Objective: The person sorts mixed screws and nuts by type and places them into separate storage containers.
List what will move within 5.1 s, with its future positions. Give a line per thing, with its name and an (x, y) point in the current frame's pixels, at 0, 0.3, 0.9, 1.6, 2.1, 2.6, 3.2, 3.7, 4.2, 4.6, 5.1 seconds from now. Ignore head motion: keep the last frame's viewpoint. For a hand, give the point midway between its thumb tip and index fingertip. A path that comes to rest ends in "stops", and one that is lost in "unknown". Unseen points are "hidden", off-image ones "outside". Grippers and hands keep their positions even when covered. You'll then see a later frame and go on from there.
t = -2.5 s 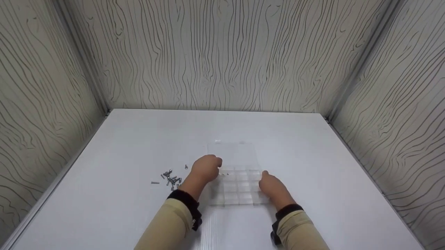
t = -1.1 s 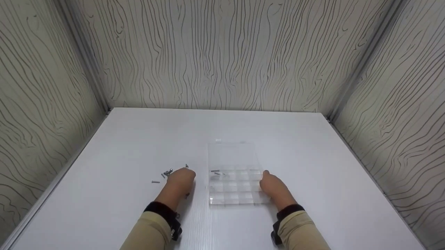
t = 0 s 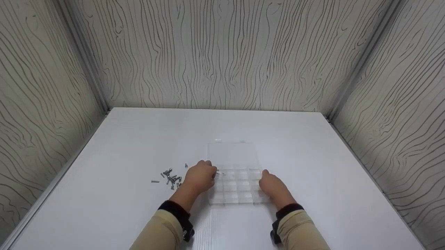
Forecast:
left hand: (217, 185) (211, 183) (195, 197) (195, 196) (200, 192) (215, 185) (217, 184) (199, 192) (195, 200) (196, 197) (199, 198)

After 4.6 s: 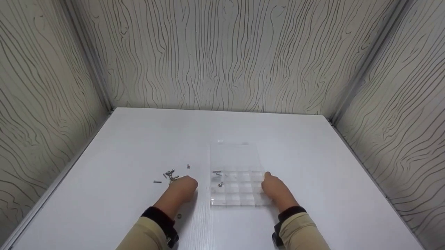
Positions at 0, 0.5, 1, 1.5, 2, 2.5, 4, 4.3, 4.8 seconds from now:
left hand: (198, 198) (201, 199) (218, 184) (222, 186) (210, 188) (189, 211) unknown

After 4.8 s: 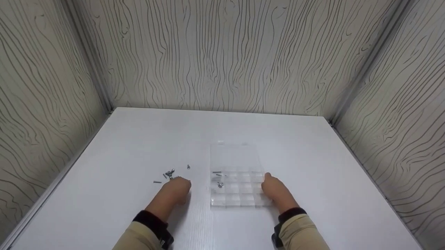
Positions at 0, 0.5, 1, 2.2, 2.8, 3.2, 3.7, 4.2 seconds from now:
left hand: (190, 201) (193, 200) (199, 199) (208, 189) (181, 203) (180, 205) (184, 206) (218, 187)

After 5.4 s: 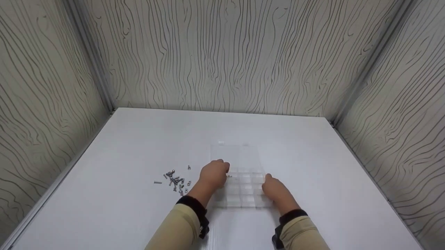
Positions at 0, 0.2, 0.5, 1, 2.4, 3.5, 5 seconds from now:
long silver screw: (158, 183) (158, 183) (158, 183) hidden (210, 169) (218, 174) hidden
left hand: (230, 180) (221, 176) (195, 173) (168, 181) (214, 174) (212, 172) (197, 187)

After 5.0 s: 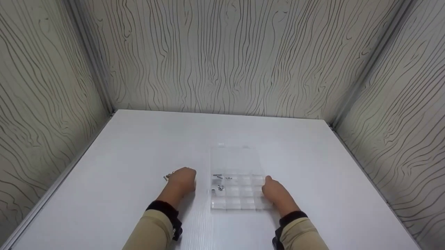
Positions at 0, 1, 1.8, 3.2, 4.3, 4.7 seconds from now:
left hand: (197, 189) (217, 186) (196, 187) stops

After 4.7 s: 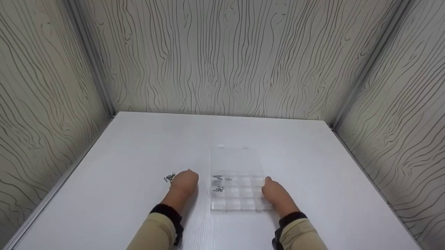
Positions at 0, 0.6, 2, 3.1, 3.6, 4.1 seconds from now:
left hand: (196, 189) (210, 183) (197, 194) (209, 192) (220, 194) (211, 192)

